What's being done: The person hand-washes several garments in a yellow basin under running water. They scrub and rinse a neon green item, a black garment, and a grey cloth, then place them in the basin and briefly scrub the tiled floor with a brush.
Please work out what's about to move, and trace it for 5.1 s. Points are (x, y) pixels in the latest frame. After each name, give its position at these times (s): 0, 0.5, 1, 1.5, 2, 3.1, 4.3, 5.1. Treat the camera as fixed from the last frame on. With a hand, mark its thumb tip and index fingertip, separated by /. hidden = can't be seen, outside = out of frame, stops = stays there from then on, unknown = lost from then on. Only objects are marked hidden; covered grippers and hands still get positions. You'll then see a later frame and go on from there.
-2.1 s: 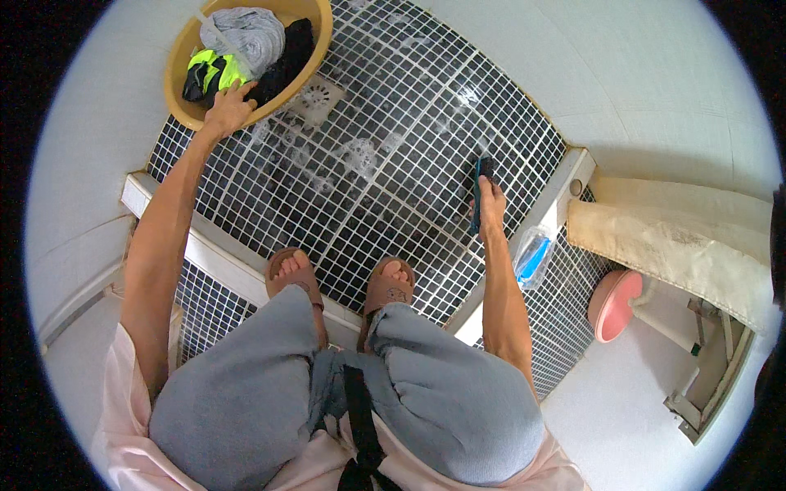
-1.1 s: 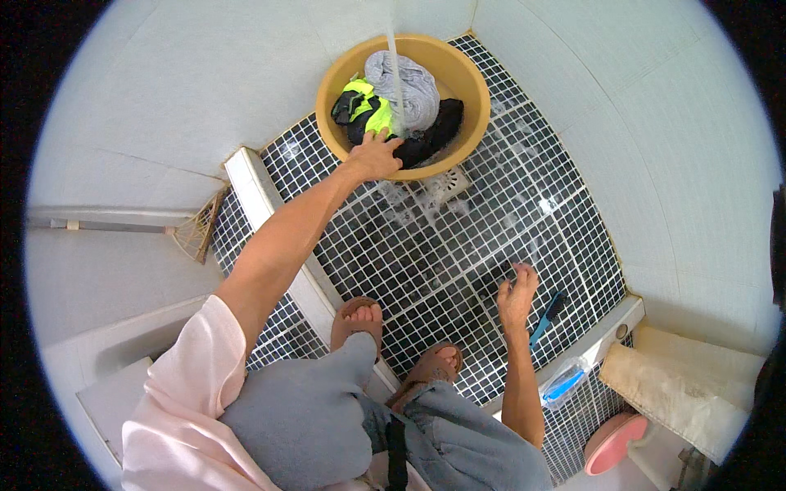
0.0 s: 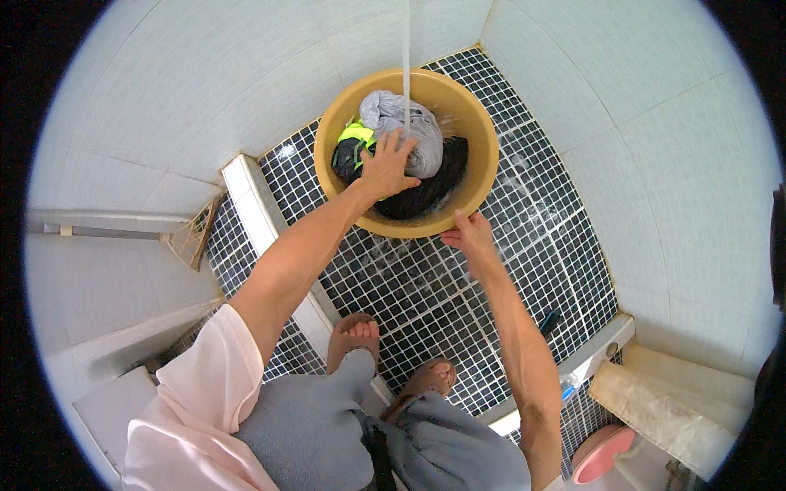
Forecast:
yellow plastic basin: (407, 152) (398, 177) stops
grey cloth: (407, 129) (412, 160) (405, 157) (421, 162) (409, 187) (415, 204) (419, 185) (416, 185)
left hand: (416, 188)/(415, 139) (403, 216)/(394, 178) (394, 213)/(387, 184) (404, 192)/(396, 169) (397, 176)/(397, 145) (403, 190)/(391, 146) (404, 192)/(416, 159) (392, 186)/(408, 149)
right hand: (458, 211)/(454, 212) (409, 266)/(413, 281) (404, 182)/(429, 163) (426, 162)/(432, 145) (417, 179)/(434, 156) (430, 187)/(437, 175) (412, 172)/(421, 152) (422, 179)/(423, 161)

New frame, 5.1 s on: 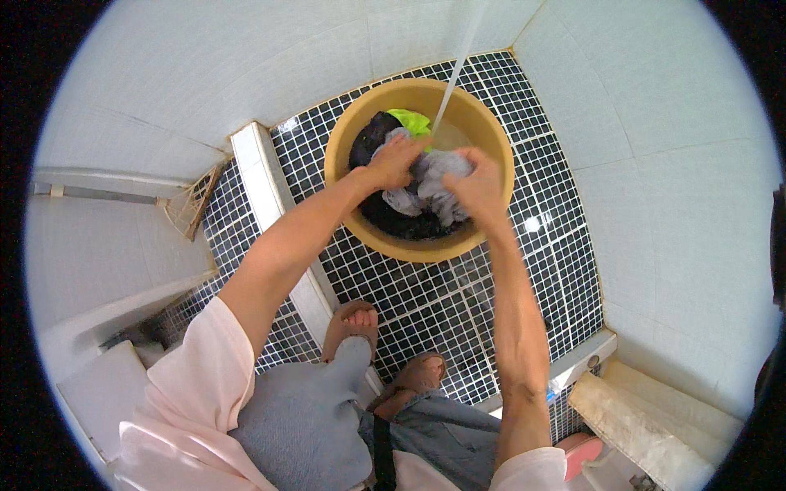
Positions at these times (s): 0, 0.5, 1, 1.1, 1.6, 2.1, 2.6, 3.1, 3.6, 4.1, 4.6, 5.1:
grey cloth: (432, 179) (434, 172) (460, 127) (481, 99) (441, 166) (435, 163) (438, 173) (440, 119) (436, 173) (429, 180) (428, 183) (506, 106)
left hand: (407, 175)/(429, 141) (417, 161)/(422, 140) (488, 81)/(488, 45) (563, 15)/outside (424, 131)/(423, 100) (433, 171)/(435, 143) (436, 167)/(438, 158) (435, 75)/(464, 86) (434, 175)/(438, 147) (438, 175)/(446, 150) (435, 168)/(450, 130) (478, 31)/(489, 19)
right hand: (447, 176)/(449, 158) (439, 198)/(462, 154) (476, 116)/(479, 88) (528, 68)/(539, 40) (465, 156)/(479, 146) (449, 174)/(468, 171) (447, 189)/(471, 180) (458, 58)/(462, 51) (443, 189)/(475, 166) (439, 174)/(466, 164) (446, 190)/(461, 175) outside

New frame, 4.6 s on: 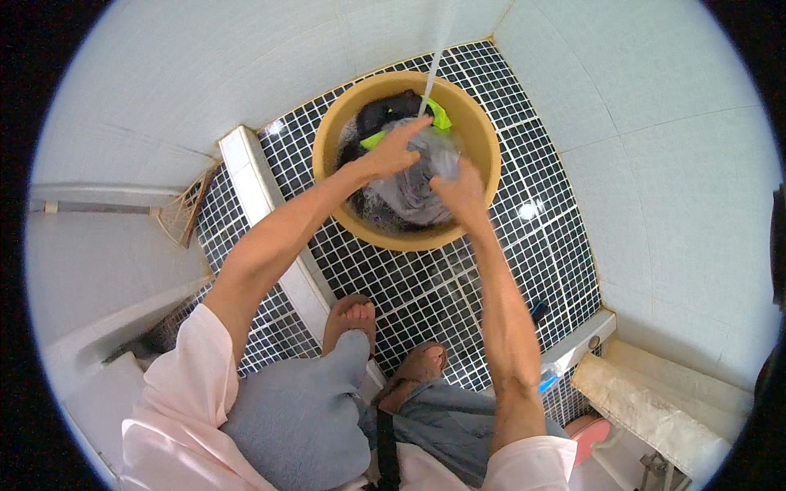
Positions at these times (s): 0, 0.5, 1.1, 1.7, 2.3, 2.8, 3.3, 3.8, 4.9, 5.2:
grey cloth: (416, 173) (482, 85) (419, 168) (413, 184) (453, 132) (442, 131) (411, 155) (412, 181) (419, 149) (408, 169)
left hand: (422, 158)/(434, 120) (452, 19)/(463, 7) (427, 172)/(435, 143) (421, 171)/(421, 170) (446, 127)/(453, 88) (430, 101)/(434, 73) (414, 170)/(418, 143) (417, 165)/(416, 157) (408, 139)/(396, 117) (419, 175)/(424, 142)
right hand: (434, 179)/(448, 164) outside (434, 178)/(455, 154) (433, 157)/(460, 143) (478, 99)/(471, 81) (484, 101)/(484, 83) (414, 177)/(443, 151) (418, 183)/(431, 173) (462, 119)/(456, 105) (427, 177)/(448, 152)

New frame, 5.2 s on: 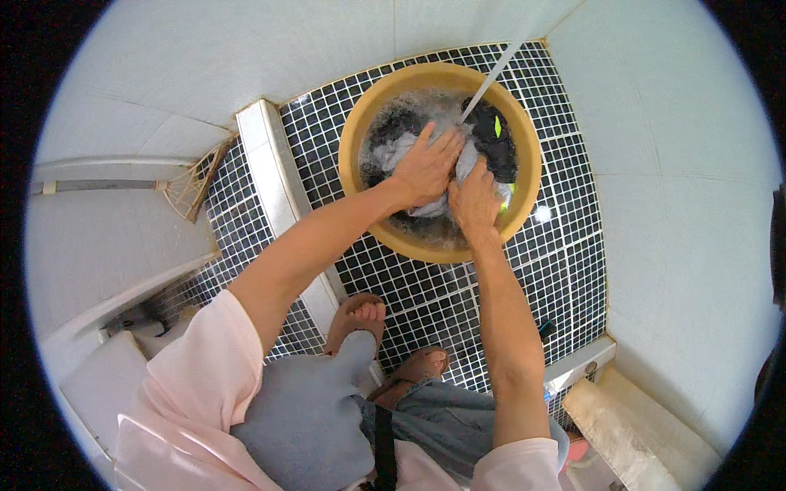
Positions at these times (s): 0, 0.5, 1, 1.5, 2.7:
grey cloth: (440, 168) (435, 174) (453, 172) (435, 156) (457, 138)
left hand: (451, 176)/(461, 143) (444, 164)/(437, 163) (468, 134)/(471, 151) (448, 158)/(440, 156) (419, 127)/(424, 121)
right hand: (458, 179)/(485, 157) (462, 169)/(482, 158) (480, 152)/(482, 142) (445, 177)/(451, 171) (527, 114)/(520, 106)

